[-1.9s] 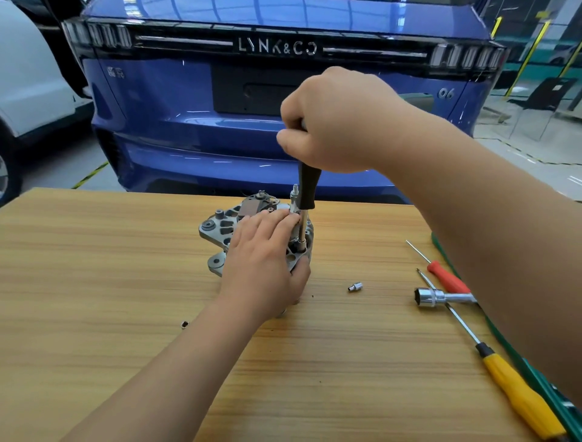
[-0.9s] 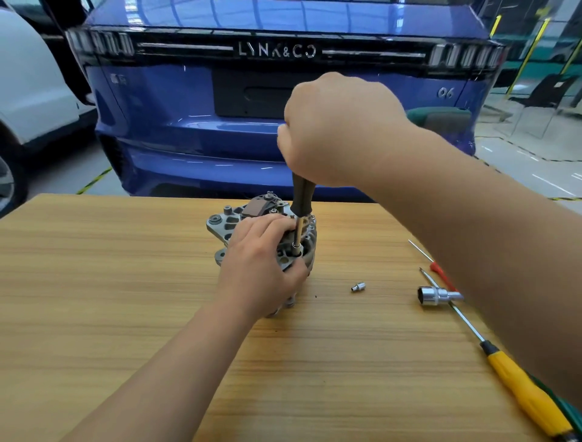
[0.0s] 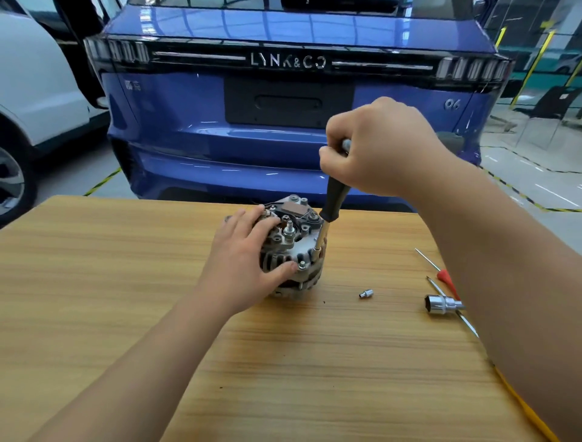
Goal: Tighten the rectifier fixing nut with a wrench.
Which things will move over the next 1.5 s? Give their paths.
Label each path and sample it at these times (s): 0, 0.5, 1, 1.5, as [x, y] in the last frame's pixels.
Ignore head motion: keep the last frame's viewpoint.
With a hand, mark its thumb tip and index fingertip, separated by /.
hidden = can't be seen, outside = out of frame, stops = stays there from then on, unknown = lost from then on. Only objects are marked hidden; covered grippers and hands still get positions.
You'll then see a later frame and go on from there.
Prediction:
black-handled socket driver: [334, 200] [317, 198] [310, 202] [301, 205]
ratchet wrench with green and black handle: [346, 145] [334, 138] [360, 132] [391, 124]
small chrome socket: [315, 254] [296, 259] [301, 257] [296, 257]
left hand: [297, 260]/[276, 211] [302, 274]/[279, 216] [307, 265]/[281, 215] [309, 253]/[284, 220]
right hand: [325, 147]/[345, 157] [309, 142]/[330, 154] [292, 143]/[316, 150] [254, 156]/[302, 157]

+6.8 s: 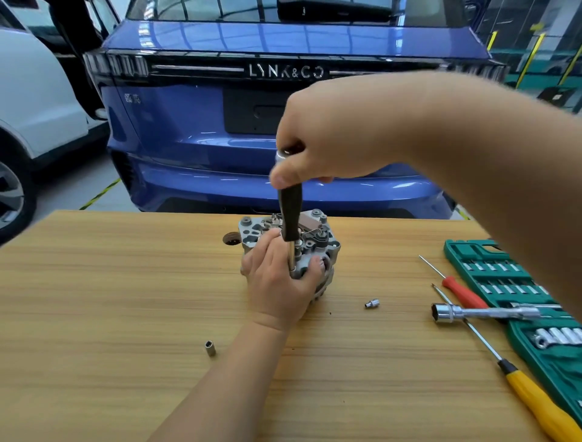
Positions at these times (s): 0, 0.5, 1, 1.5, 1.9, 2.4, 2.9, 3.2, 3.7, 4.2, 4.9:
silver alternator: [296, 253] [298, 255] [299, 255] [299, 257] [296, 259] [299, 263] [302, 261] stops
black-handled socket driver: [290, 217] [297, 214] [298, 216] [289, 218] [336, 192] [324, 220] [332, 208] [319, 216] [315, 213] [293, 212] [301, 216]
ratchet wrench with green and black handle: [284, 155] [301, 151] [298, 159] [285, 157] [352, 120] [341, 154] [350, 146] [322, 156] [324, 160] [297, 158] [300, 160]
small chrome socket: hidden hidden hidden hidden [319, 254] [303, 294] [311, 270] hidden hidden hidden [299, 276]
left hand: [311, 254]/[295, 248] [320, 264]/[290, 250] [323, 266]/[292, 260] [324, 266]/[291, 245] [278, 273]/[249, 229] [311, 288]/[260, 225] [309, 276]/[300, 257] [312, 272]/[306, 265] [314, 249]/[315, 258] [316, 263]/[299, 241] [329, 271]/[306, 244]
right hand: [273, 184]/[297, 177] [279, 176]/[296, 182] [278, 183]/[280, 183] [261, 171]/[305, 167] [320, 122]/[344, 133] [312, 160]/[333, 172] [322, 150]/[338, 163] [307, 156]/[333, 169] [321, 179]/[299, 168] [292, 177]/[331, 175] [291, 176]/[326, 182]

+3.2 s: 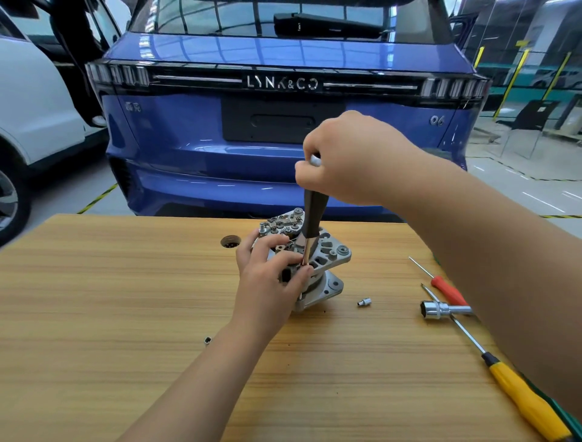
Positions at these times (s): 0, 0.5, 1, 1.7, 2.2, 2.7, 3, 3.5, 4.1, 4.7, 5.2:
black-handled socket driver: [313, 215] [308, 212] [289, 211] [296, 215] [293, 215] [340, 188] [332, 200] [314, 211] [303, 216] [301, 209] [301, 210]
ratchet wrench with green and black handle: [315, 160] [317, 164] [293, 161] [295, 163] [380, 161] [347, 133] [343, 148] [329, 154] [313, 163] [307, 161] [350, 162]
small chrome socket: hidden hidden hidden [294, 269] [290, 269] [332, 248] [318, 259] [299, 272] [294, 265] hidden hidden
left hand: [307, 269]/[301, 263] [308, 247]/[309, 256] [310, 260]/[294, 240] [323, 269]/[301, 244] [317, 274]/[299, 244] [285, 274]/[284, 247] [293, 272]/[275, 229] [308, 276]/[294, 233] [296, 270]/[289, 253] [296, 253]/[296, 254] [299, 257]/[297, 256]
right hand: [302, 160]/[325, 172] [314, 180]/[295, 171] [288, 178]/[323, 178] [287, 178]/[319, 183] [281, 175]/[327, 176] [332, 144]/[367, 147] [331, 159]/[357, 167] [316, 169]/[349, 170] [303, 177]/[342, 171] [300, 186]/[310, 178] unknown

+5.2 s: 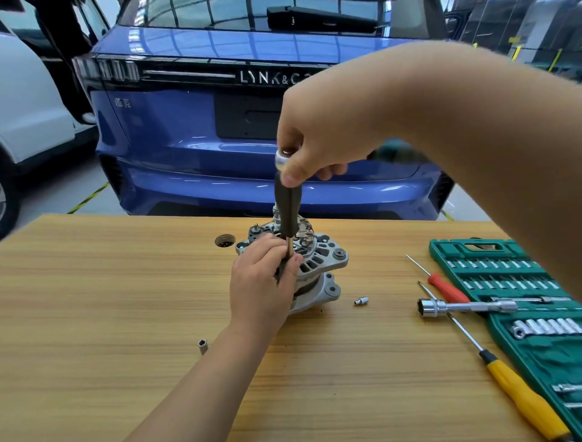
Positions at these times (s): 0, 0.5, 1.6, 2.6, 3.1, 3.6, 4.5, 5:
black-handled socket driver: [297, 209] [296, 209] [295, 213] [295, 221] [294, 211] [277, 216] [294, 212] [280, 145]
ratchet wrench with green and black handle: [348, 158] [395, 159] [300, 156] [294, 167] [296, 158] [329, 156] [393, 153] [413, 80]
small chrome socket: hidden [292, 264] hidden [290, 269] hidden hidden [282, 262] [268, 211]
left hand: [295, 256]/[293, 256] [301, 266]/[292, 259] [296, 259]/[293, 256] [300, 282]/[288, 249] [289, 258]/[295, 251] [289, 243]/[292, 255] [299, 265]/[281, 238] [278, 256]/[273, 237]

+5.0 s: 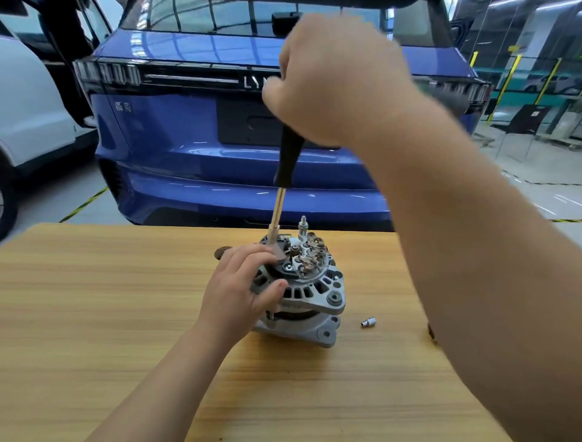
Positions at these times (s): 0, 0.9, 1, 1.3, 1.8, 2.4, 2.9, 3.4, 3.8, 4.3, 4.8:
black-handled socket driver: [287, 162] [325, 236] [323, 239] [315, 249] [316, 246] [328, 226] [359, 363] [506, 337] [540, 352] outside outside
ratchet wrench with green and black handle: [436, 96] [450, 170] [467, 196] [434, 172] [453, 199] [452, 254] [448, 427] [562, 378] outside outside [577, 404]
small chrome socket: [273, 233] [311, 295] [312, 293] hidden hidden hidden hidden hidden hidden hidden hidden
left hand: [281, 277]/[276, 255] [301, 292]/[305, 257] [315, 288]/[313, 256] [318, 269]/[318, 278] [311, 269]/[316, 283] [283, 256]/[285, 274] [304, 358]/[300, 367] [463, 355]/[454, 380] [495, 371]/[494, 398] outside/[557, 400] [577, 379]/[546, 369]
right hand: [275, 74]/[307, 88] [309, 169]/[334, 183] [322, 164]/[336, 177] [265, 185]/[319, 186] [316, 167]/[329, 181] [355, 156]/[362, 197] [421, 350]/[388, 330] [545, 354]/[564, 375] [532, 345]/[557, 372] [544, 355]/[548, 359] [576, 368]/outside

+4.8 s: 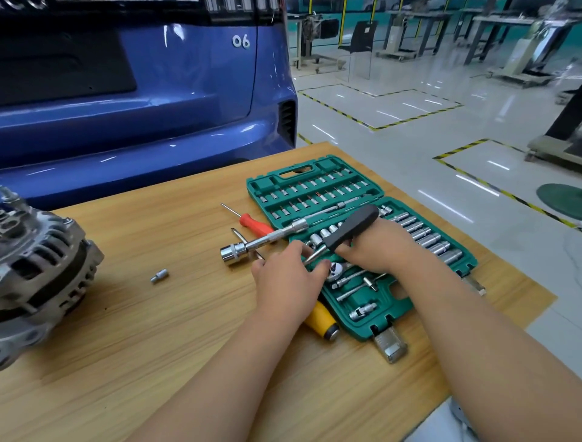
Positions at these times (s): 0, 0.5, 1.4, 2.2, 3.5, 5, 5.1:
black-handled socket driver: [344, 232] [346, 218] [341, 224] [340, 245] [347, 247] stops
left hand: [328, 250]/[310, 252] [323, 249]/[321, 243] [316, 261]/[316, 245] [322, 260]/[323, 249] [268, 241]/[267, 234] [208, 281]/[212, 284] [201, 290]/[203, 291]
right hand: [338, 240]/[358, 250] [338, 239]/[316, 223] [347, 205]/[356, 209] [355, 224]/[362, 230] [306, 245]/[309, 249] [230, 313]/[243, 287] [229, 312]/[238, 297]

